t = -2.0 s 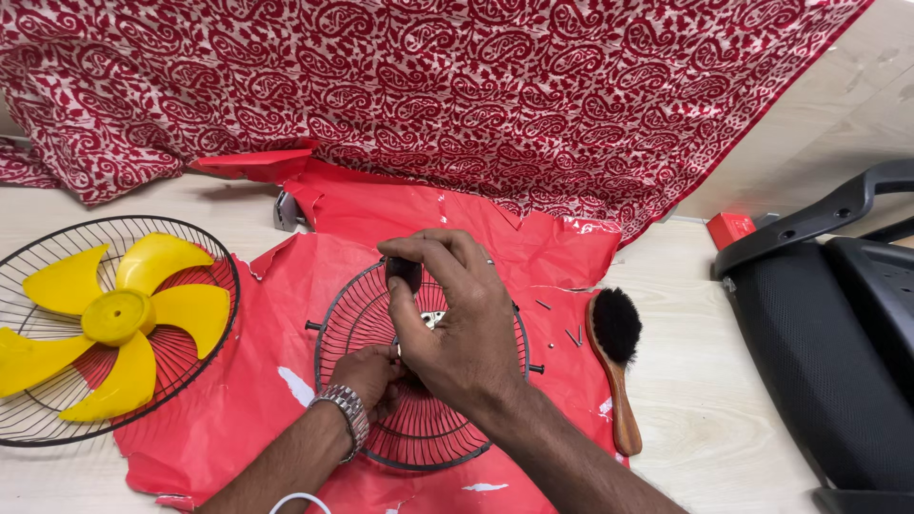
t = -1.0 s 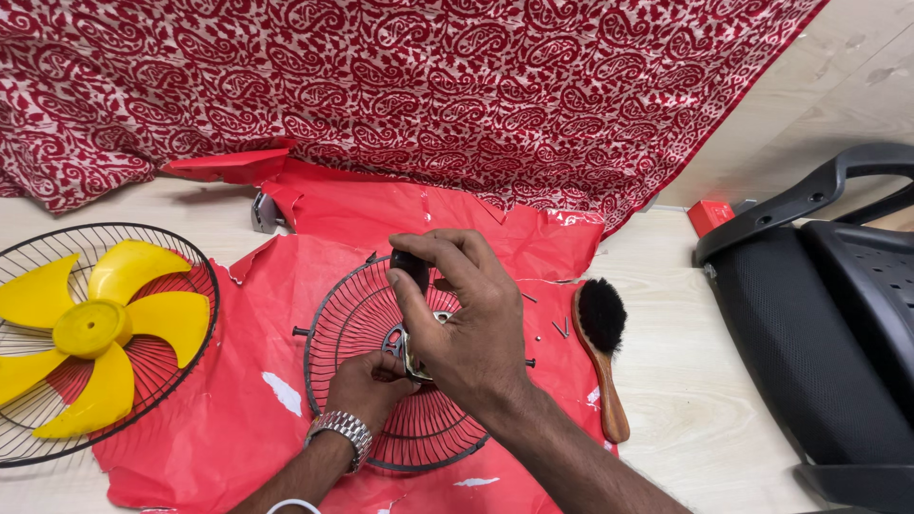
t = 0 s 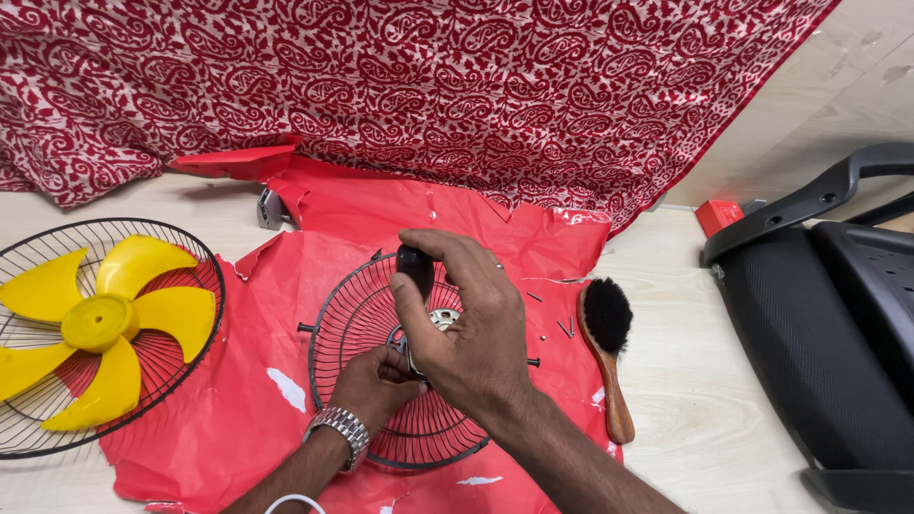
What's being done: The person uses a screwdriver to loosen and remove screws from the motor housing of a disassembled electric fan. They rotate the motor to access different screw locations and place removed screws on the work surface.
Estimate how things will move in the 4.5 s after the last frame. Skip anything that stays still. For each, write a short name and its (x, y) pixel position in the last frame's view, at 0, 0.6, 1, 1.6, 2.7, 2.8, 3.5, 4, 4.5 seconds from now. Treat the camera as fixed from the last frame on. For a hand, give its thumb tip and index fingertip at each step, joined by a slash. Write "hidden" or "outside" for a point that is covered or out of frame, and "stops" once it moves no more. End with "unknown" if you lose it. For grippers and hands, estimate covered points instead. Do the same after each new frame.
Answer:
black-handled screwdriver: (416, 277) (423, 283) (426, 287) (432, 291) (428, 288) (435, 284) (434, 286) (431, 284) (437, 301)
right hand: (399, 283)/(410, 238) (408, 283)/(415, 244) (408, 288)/(419, 247) (412, 292)/(420, 250) (407, 292)/(420, 240) (414, 290)/(422, 237) (411, 288)/(418, 239) (419, 291)/(422, 232) (423, 305)/(429, 251)

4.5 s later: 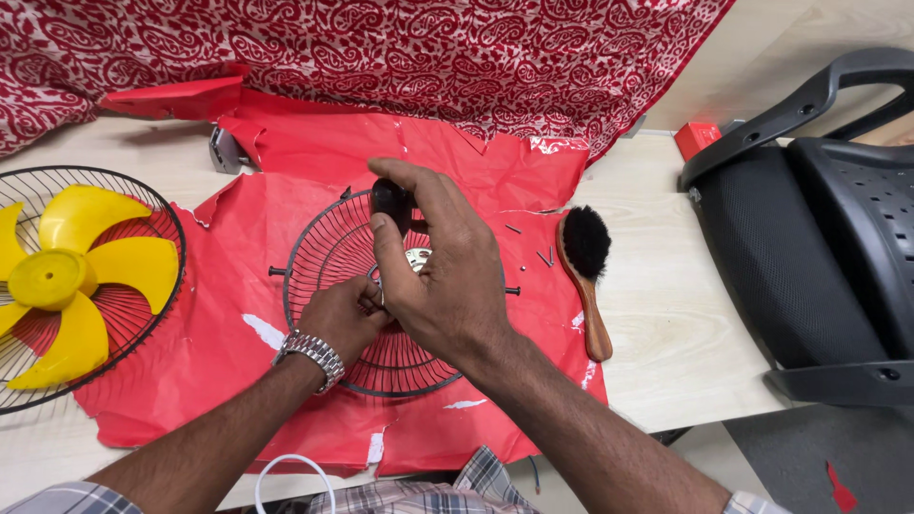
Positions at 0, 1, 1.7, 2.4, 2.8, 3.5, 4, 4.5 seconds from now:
black-handled screwdriver: (393, 217) (405, 229) (417, 218) (536, 250) (529, 291) (527, 295) (529, 286) (527, 281)
metal fan motor: (406, 277) (410, 283) (410, 279) (430, 288) (432, 285) stops
left hand: (397, 315)/(377, 309) (393, 320)/(381, 310) (386, 308)/(379, 303) (395, 286)/(398, 273) (404, 283)/(396, 275) (407, 281)/(400, 276) (406, 280)/(399, 274) (405, 275)/(399, 266)
right hand: (379, 222)/(380, 160) (384, 227)/(383, 182) (402, 220)/(424, 166) (591, 226)/(610, 216) (603, 282)/(590, 284) (601, 291)/(589, 294) (604, 281)/(592, 285) (594, 269)/(591, 266)

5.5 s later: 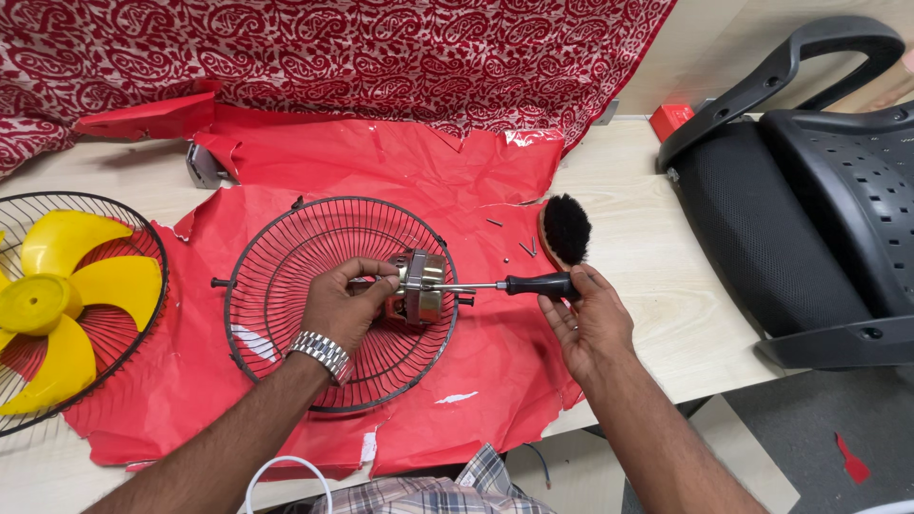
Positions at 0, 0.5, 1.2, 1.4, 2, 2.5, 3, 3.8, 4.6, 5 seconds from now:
black-handled screwdriver: (514, 286) (514, 284) (515, 284) (514, 282) (514, 283) (514, 283) (516, 278) (515, 274) (569, 304) (463, 271)
metal fan motor: (418, 287) (422, 283) (426, 273) (426, 274) (428, 274) (426, 277) (426, 277) (427, 277) (440, 275) (427, 284)
right hand: (579, 269)/(574, 267) (580, 269)/(571, 268) (579, 277)/(570, 276) (578, 278)/(570, 276) (579, 279)/(569, 278) (581, 275)/(574, 279) (583, 272)/(578, 273) (574, 264)/(574, 261) (595, 236)/(581, 249) (434, 279)/(437, 281)

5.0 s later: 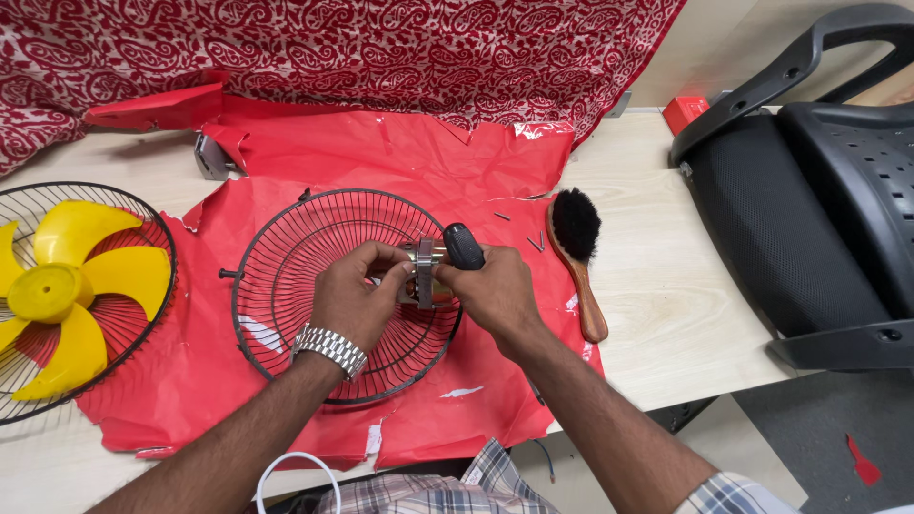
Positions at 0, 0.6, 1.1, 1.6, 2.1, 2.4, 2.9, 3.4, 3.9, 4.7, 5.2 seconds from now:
black-handled screwdriver: (471, 264) (479, 261) (533, 247) (529, 214) (513, 212) (511, 209) (525, 265) (500, 286) (491, 293) (447, 299) (443, 313)
metal fan motor: (427, 274) (433, 276) (436, 272) (436, 272) (436, 272) (436, 272) (436, 272) (442, 281) (405, 270) (344, 295) (339, 292)
long metal screw: hidden hidden (478, 225) (479, 200) (469, 202) (473, 198) (473, 211) stops
left hand: (406, 264)/(403, 262) (415, 266)/(413, 261) (449, 224)/(448, 215) (457, 190)/(453, 183) (456, 193)/(457, 173) (459, 187)/(464, 172) (442, 184)/(447, 171) (467, 280)/(423, 254) (402, 246)/(382, 250) (331, 237)/(368, 314) (343, 261)/(354, 284)
right hand: (442, 271)/(445, 274) (448, 263)/(452, 265) (496, 227)/(499, 240) (496, 199)/(503, 209) (482, 199)/(496, 213) (481, 197)/(496, 211) (526, 210)/(521, 217) (489, 242)/(489, 242) (472, 258)/(476, 251) (392, 287)/(395, 271) (397, 271)/(412, 305)

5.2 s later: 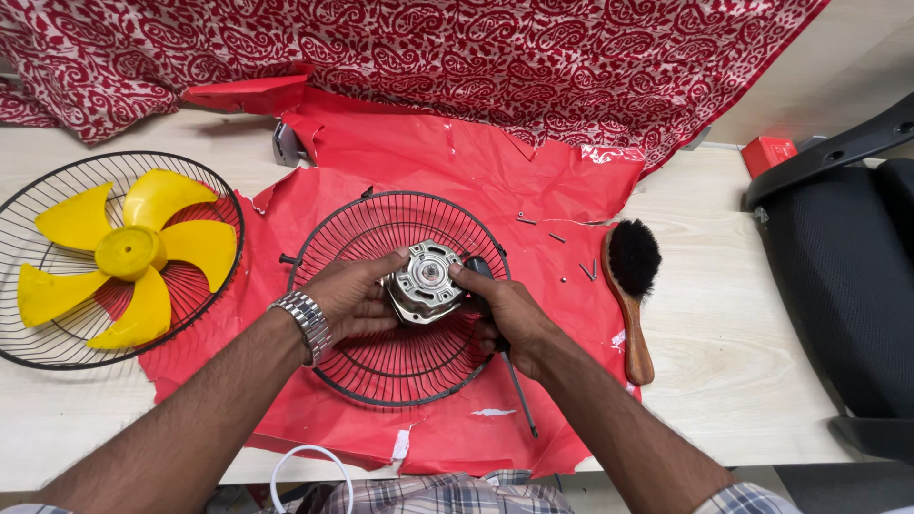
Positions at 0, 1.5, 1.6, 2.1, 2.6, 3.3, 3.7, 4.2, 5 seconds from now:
black-handled screwdriver: (496, 317) (526, 269) (532, 259) (536, 223) (527, 225) (529, 223) (525, 229) (531, 237) (529, 236)
metal fan motor: (426, 283) (453, 301) (456, 295) (458, 286) stops
left hand: (403, 252)/(408, 276) (460, 298)/(425, 297) (465, 288)/(435, 304) (447, 270)/(431, 267) (421, 273)/(428, 262) (428, 281)/(431, 258) stops
right hand: (456, 269)/(465, 305) (516, 235)/(509, 233) (532, 208)/(528, 199) (573, 189)/(622, 158) (564, 200)/(611, 165) (574, 203)/(607, 168) (575, 197)/(598, 171) (581, 210)/(599, 186) (580, 209)/(600, 171)

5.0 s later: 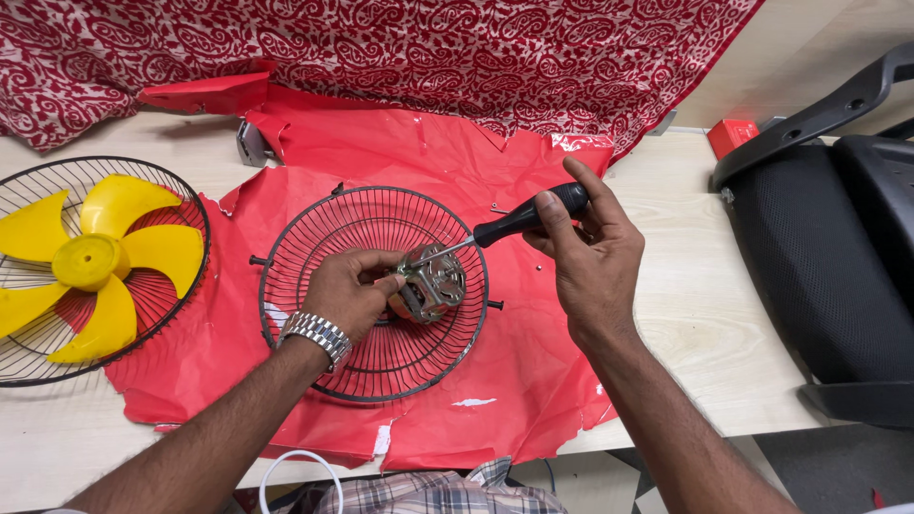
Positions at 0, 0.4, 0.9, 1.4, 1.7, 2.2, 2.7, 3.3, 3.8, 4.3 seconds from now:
black-handled screwdriver: (498, 228) (493, 219) (489, 211) (497, 217) (494, 212) (493, 211) (491, 215) (493, 187) (484, 173) (489, 172)
left hand: (400, 281)/(405, 259) (400, 275)/(403, 255) (403, 280)/(406, 260) (433, 238)/(419, 216) (510, 194)/(519, 169) (512, 183)/(519, 144) (496, 194)/(504, 168) (515, 198)/(500, 159) (506, 186)/(497, 150) (507, 188)/(499, 147)
right hand: (546, 199)/(564, 160) (537, 186)/(551, 144) (536, 173)/(557, 132) (547, 176)/(556, 150) (549, 174)/(562, 141) (547, 171)/(562, 135) (530, 167)/(549, 135) (517, 155)/(549, 127) (510, 142)/(541, 113) (511, 142)/(527, 112)

